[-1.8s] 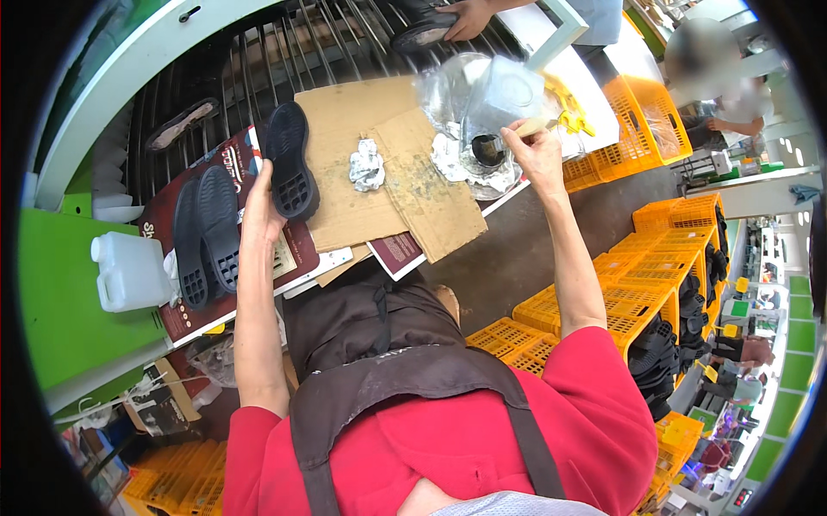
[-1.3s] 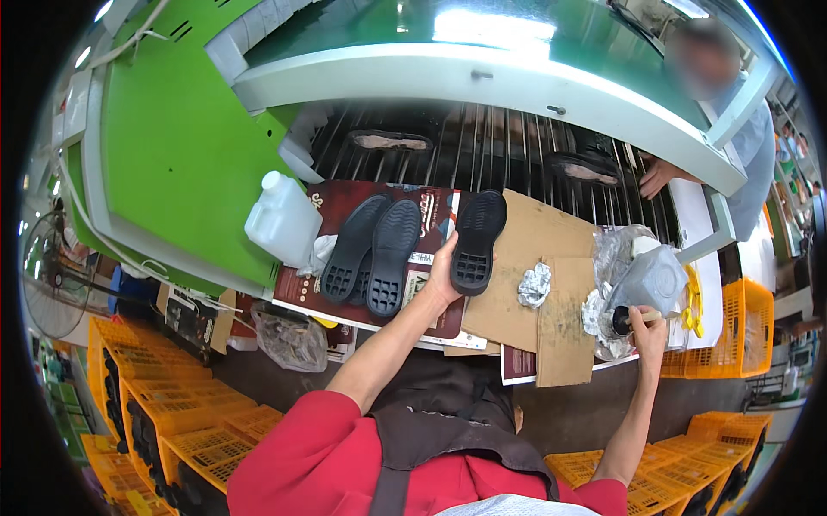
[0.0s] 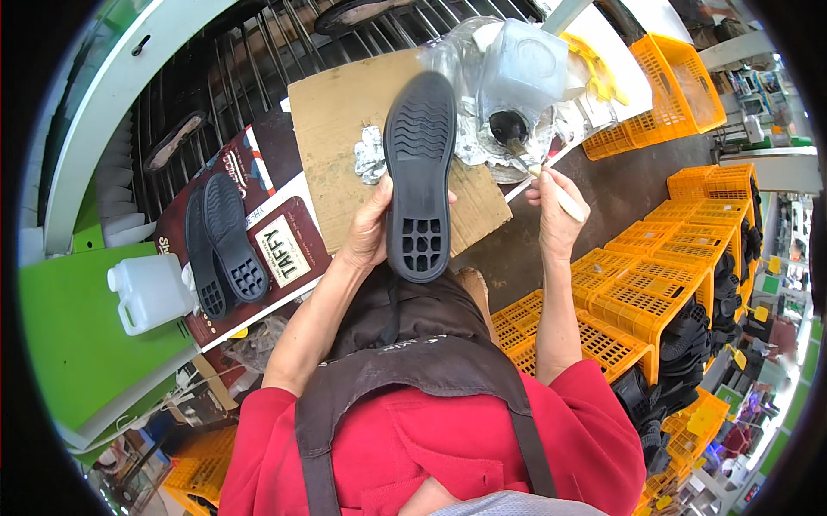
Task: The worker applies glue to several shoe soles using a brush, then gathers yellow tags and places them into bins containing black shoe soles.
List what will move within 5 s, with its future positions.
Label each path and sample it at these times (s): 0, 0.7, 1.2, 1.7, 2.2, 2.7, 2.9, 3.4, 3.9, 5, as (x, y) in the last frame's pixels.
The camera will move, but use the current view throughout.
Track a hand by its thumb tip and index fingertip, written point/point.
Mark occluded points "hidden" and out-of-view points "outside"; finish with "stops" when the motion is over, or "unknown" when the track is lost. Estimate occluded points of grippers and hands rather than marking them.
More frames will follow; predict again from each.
wooden-handled glue brush: (548, 184) (548, 178) (497, 186) (467, 188) (434, 198) (415, 209) (409, 215) (396, 224) (383, 223) (394, 143)
black shoe sole: (420, 174) (373, 166) (372, 176) (371, 187) (369, 190) (371, 194) (373, 194) (379, 196) (381, 200) (395, 218)
left hand: (389, 174)/(433, 171) (417, 198)/(395, 135) (433, 191)/(393, 128) (434, 191)/(409, 141) (434, 195)/(395, 138) (435, 206)/(381, 141) (440, 202)/(393, 143) (387, 189)/(399, 143) (435, 239)/(427, 189) (404, 286)/(422, 258)
right hand: (545, 177)/(543, 169) (548, 176)/(546, 166) (507, 198)/(507, 174) (453, 200)/(460, 194) (421, 214)/(426, 206) (402, 228)/(406, 217) (395, 232)/(399, 220) (392, 234)/(388, 208) (385, 229)/(372, 209) (394, 144)/(385, 137)

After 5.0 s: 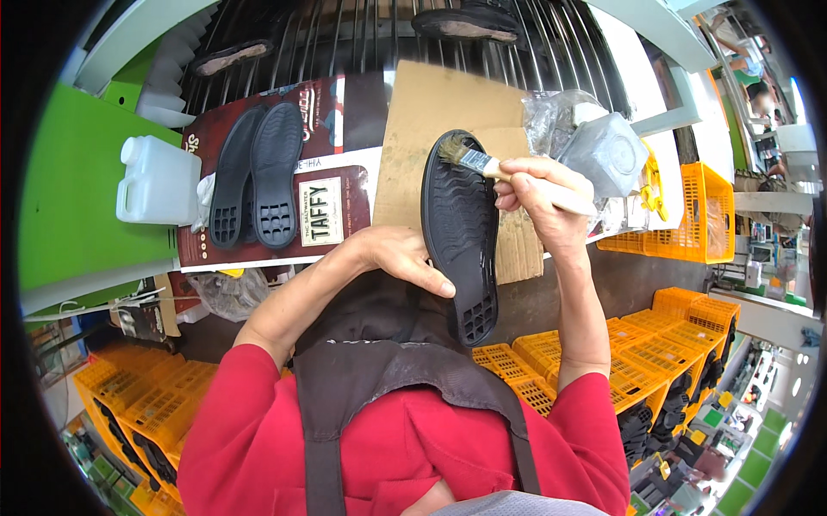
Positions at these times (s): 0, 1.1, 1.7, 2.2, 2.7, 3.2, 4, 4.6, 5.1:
wooden-handled glue brush: (512, 175) (489, 175) (459, 191) (444, 208) (428, 231) (420, 258) (398, 254) (412, 244) (461, 241)
black shoe sole: (461, 235) (414, 212) (404, 201) (397, 188) (391, 185) (391, 208) (393, 243) (399, 253) (397, 242)
left hand: (447, 299)/(466, 280) (376, 166)/(444, 203) (372, 155)/(433, 184) (365, 150)/(427, 156) (354, 147)/(414, 156) (371, 158)/(419, 158) (395, 219)/(428, 242) (405, 224)/(424, 259) (387, 202)/(417, 226)
right hand: (514, 177)/(504, 166) (486, 170)/(475, 161) (454, 195)/(445, 183) (436, 213)/(429, 203) (425, 240)/(419, 226) (418, 270)/(420, 263) (428, 271)/(402, 248) (458, 246)/(439, 245) (489, 251)/(468, 248)

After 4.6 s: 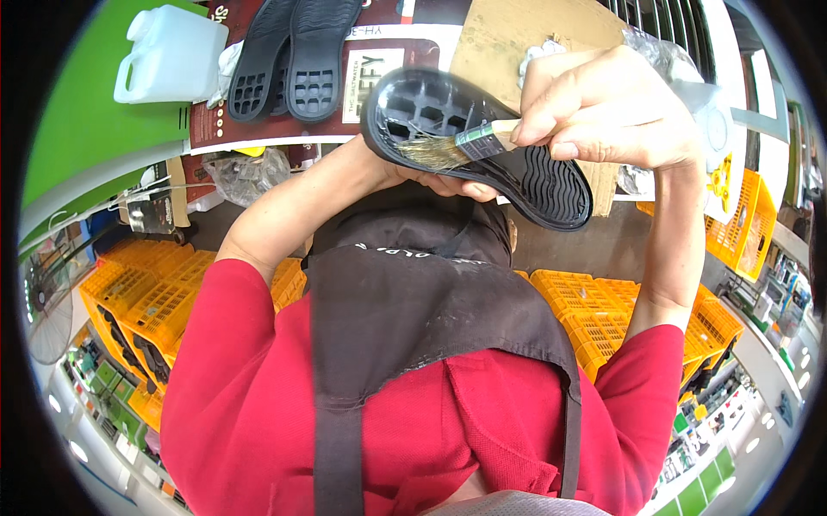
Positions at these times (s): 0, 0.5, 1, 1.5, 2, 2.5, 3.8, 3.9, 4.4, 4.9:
wooden-handled glue brush: (517, 134) (569, 151) (536, 109) (530, 124) (564, 79) (583, 52) (485, 133) (536, 166) (667, 148) (617, 127)
black shoe sole: (476, 146) (472, 133) (478, 80) (465, 77) (453, 95) (454, 85) (435, 54) (446, 57) hidden hidden
left hand: (490, 113)/(506, 160) (469, 83)/(499, 120) (441, 25)/(494, 46) (427, 31)/(490, 51) (426, 47)/(484, 80) (417, 38)/(482, 82) (385, 30)/(452, 64) (398, 35)/(464, 66) unknown
right hand: (578, 155)/(553, 146) (600, 174)/(575, 162) (569, 128)/(558, 103) (528, 140)/(528, 108) (559, 91)/(559, 64) (569, 63)/(564, 47) (492, 143)/(487, 120) (540, 179)/(531, 164) (689, 168)/(681, 152) (636, 142)/(627, 126)

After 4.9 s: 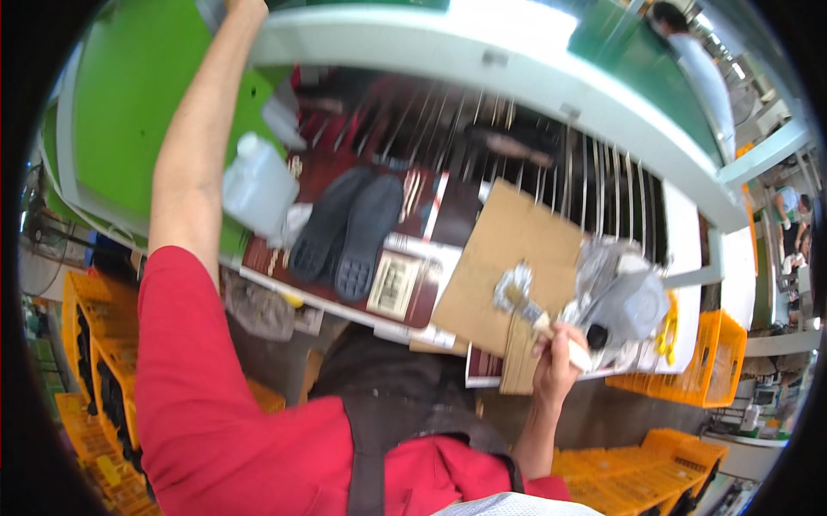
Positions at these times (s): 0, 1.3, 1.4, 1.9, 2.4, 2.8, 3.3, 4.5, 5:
wooden-handled glue brush: (547, 326) (611, 337) (614, 347) (597, 362) (599, 382) (570, 363) (555, 356) (501, 344) (479, 345)
black shoe sole: (367, 236) (350, 217) (368, 229) (452, 249) (479, 264) (496, 288) (492, 307) stops
left hand: outside (364, 246)/(374, 226) (373, 242)/(391, 225) (458, 289)/(474, 245) (508, 308)/(514, 247) (531, 329)/(538, 271) (531, 342)/(545, 291) (522, 337)/(525, 278) (516, 330)/(523, 294)
right hand: (559, 335)/(555, 324) (614, 328)/(609, 331) (615, 338)/(611, 339) (599, 357)/(599, 352) (607, 387)/(606, 377) (565, 377)/(579, 359) (543, 360)/(560, 347) (484, 351)/(496, 342) (467, 355)/(478, 343)

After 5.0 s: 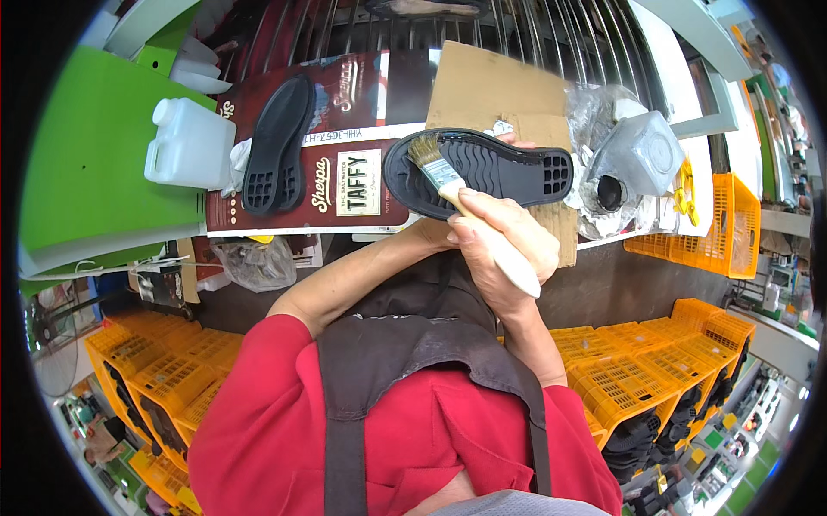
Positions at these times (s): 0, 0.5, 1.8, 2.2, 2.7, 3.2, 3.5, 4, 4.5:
wooden-handled glue brush: (465, 206) (468, 191) (508, 141) (491, 155) (477, 172) (461, 190) (450, 202) (445, 217) (424, 214)
black shoe sole: (478, 172) (469, 182) (449, 195) (435, 183) (431, 169) (421, 156) (418, 162) (429, 186) (435, 214)
left hand: (517, 194)/(516, 152) (509, 247)/(506, 231) (416, 180)/(466, 193) (398, 154)/(457, 176) (391, 142)/(443, 152) (388, 130)/(438, 134) (388, 129)/(437, 135) (411, 145)/(450, 151) (437, 193)/(462, 202)
right hand: (452, 223)/(463, 204) (470, 202)/(469, 174) (511, 135)/(500, 128) (494, 152)/(483, 145) (478, 171)/(467, 163) (464, 190)/(453, 179) (458, 204)/(447, 194) (459, 218)/(444, 206) (458, 231)/(435, 215)

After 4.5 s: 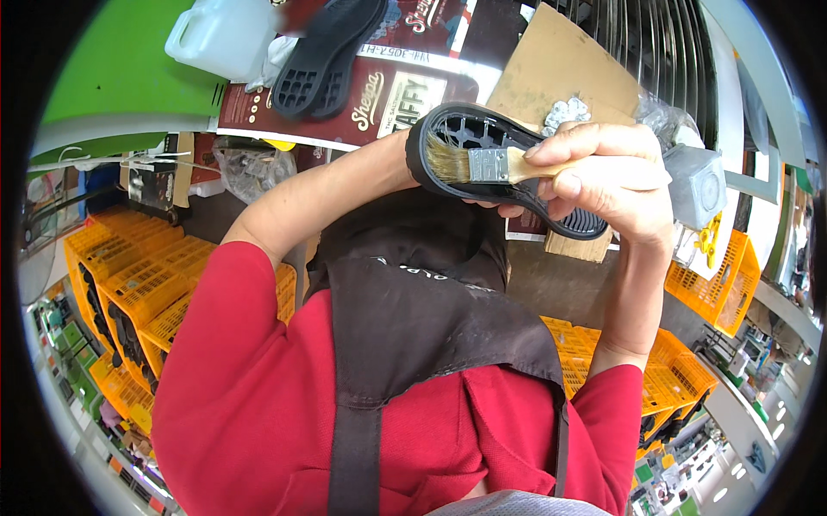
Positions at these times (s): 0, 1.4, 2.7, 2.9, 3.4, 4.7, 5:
wooden-handled glue brush: (536, 165) (626, 190) (557, 156) (591, 153) (488, 214) (631, 174) (631, 189)
black shoe sole: (507, 168) (496, 151) (488, 137) (485, 143) (476, 111) hidden hidden
left hand: (518, 146)/(537, 165) (488, 99)/(523, 136) (469, 94)/(513, 125) (473, 99)/(514, 134) (460, 76)/(496, 110) unknown
right hand: (568, 197)/(550, 170) (642, 228)/(629, 207) (554, 188)/(546, 167) (582, 162)/(580, 139) (483, 229)/(483, 205) (643, 201)/(637, 177) (638, 208)/(635, 189)

